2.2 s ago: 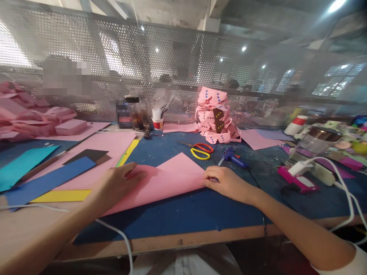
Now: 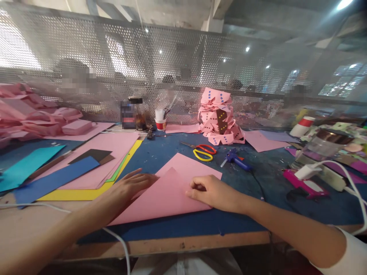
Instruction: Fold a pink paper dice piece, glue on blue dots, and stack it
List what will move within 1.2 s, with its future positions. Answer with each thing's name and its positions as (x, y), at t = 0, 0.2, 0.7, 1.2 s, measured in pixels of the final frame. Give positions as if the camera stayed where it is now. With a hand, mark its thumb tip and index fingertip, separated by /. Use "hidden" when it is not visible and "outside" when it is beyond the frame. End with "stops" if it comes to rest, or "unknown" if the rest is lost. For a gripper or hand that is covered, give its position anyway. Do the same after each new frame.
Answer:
pink paper sheet: (171, 192) (169, 192) (167, 189) (172, 178)
left hand: (145, 190)/(163, 182) (144, 193)/(162, 181) (141, 176)/(150, 170) (160, 226)/(169, 191)
right hand: (187, 194)/(196, 198) (186, 188)/(194, 192) (184, 183)/(189, 187) (186, 178)/(186, 173)

